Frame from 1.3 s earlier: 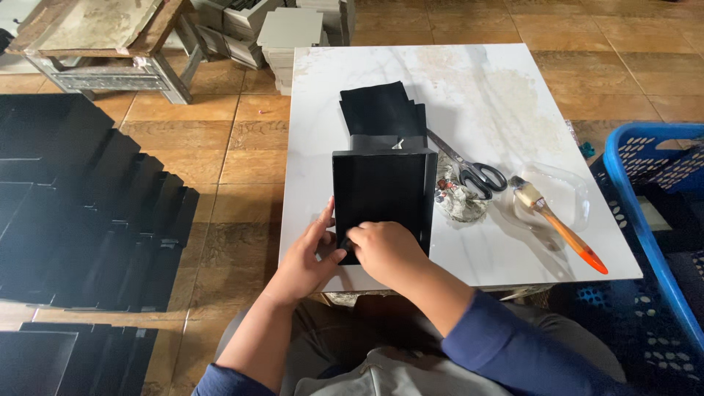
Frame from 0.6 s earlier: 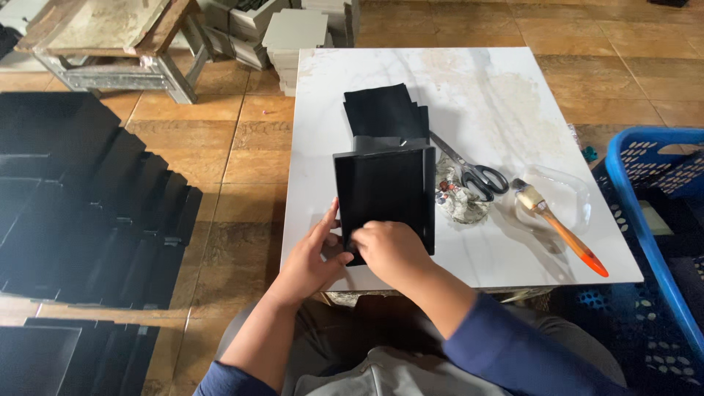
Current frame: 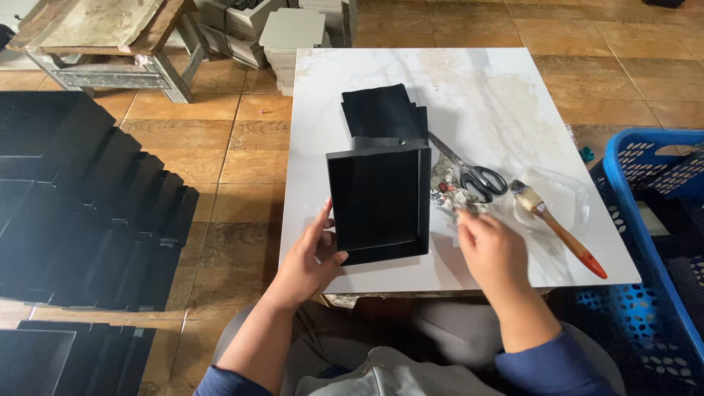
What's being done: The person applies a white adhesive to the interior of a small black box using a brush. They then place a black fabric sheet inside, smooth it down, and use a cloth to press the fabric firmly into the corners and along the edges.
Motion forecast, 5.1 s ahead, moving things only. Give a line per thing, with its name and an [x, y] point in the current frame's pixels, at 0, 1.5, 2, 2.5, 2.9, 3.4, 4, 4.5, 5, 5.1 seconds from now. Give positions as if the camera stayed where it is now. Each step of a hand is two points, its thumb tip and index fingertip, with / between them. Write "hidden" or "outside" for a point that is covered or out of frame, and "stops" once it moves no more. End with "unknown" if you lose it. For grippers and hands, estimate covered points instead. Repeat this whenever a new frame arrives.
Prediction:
shallow black box: [378, 205] [388, 205] [369, 200] [347, 187] [363, 196] [377, 207] [381, 209] [384, 220] stops
crumpled stained cloth: [453, 191] [384, 214] [427, 215] [424, 206] [445, 200] stops
left hand: [344, 257]/[327, 204] [346, 259]/[330, 209] [335, 251]/[316, 203] [327, 240]/[300, 197] [328, 242]/[312, 203] [341, 256]/[324, 207] [342, 256]/[328, 207] [343, 267]/[329, 220] [345, 273]/[332, 225] [344, 273]/[330, 223]
right hand: [463, 225]/[458, 220] [368, 253]/[370, 255] [472, 207]/[458, 194] [421, 223]/[424, 221] [428, 218]/[422, 204] [420, 222]/[419, 208] [420, 226]/[424, 200] [431, 235]/[430, 213] stops

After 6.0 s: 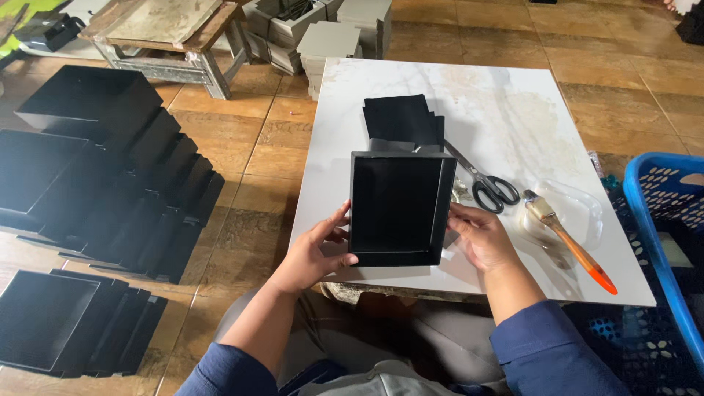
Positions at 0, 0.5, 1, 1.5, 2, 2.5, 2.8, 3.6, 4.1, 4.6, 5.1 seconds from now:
shallow black box: [399, 209] [398, 211] [360, 184] [376, 186] [394, 192] [403, 202] [400, 203] [385, 198] [388, 199] [390, 204] [393, 203]
small gray scraper card: hidden hidden [436, 231] [423, 275] [421, 210] [416, 232] [414, 233] [434, 222] [447, 215] stops
left hand: [357, 262]/[345, 203] [357, 268]/[344, 205] [330, 233]/[313, 190] [346, 236]/[341, 185] [367, 251]/[367, 193] [379, 265]/[379, 206] [372, 265]/[372, 208] [342, 237]/[336, 197] [342, 237]/[337, 195] [346, 241]/[344, 204] [347, 241]/[344, 205]
right hand: [444, 222]/[449, 202] [440, 223]/[443, 203] [426, 241]/[434, 223] [416, 303]/[413, 267] [423, 216]/[423, 206] [409, 230]/[413, 231] [408, 230]/[415, 236] [471, 218]/[467, 209] [425, 243]/[428, 222] [434, 250]/[442, 222] [441, 247]/[442, 223]

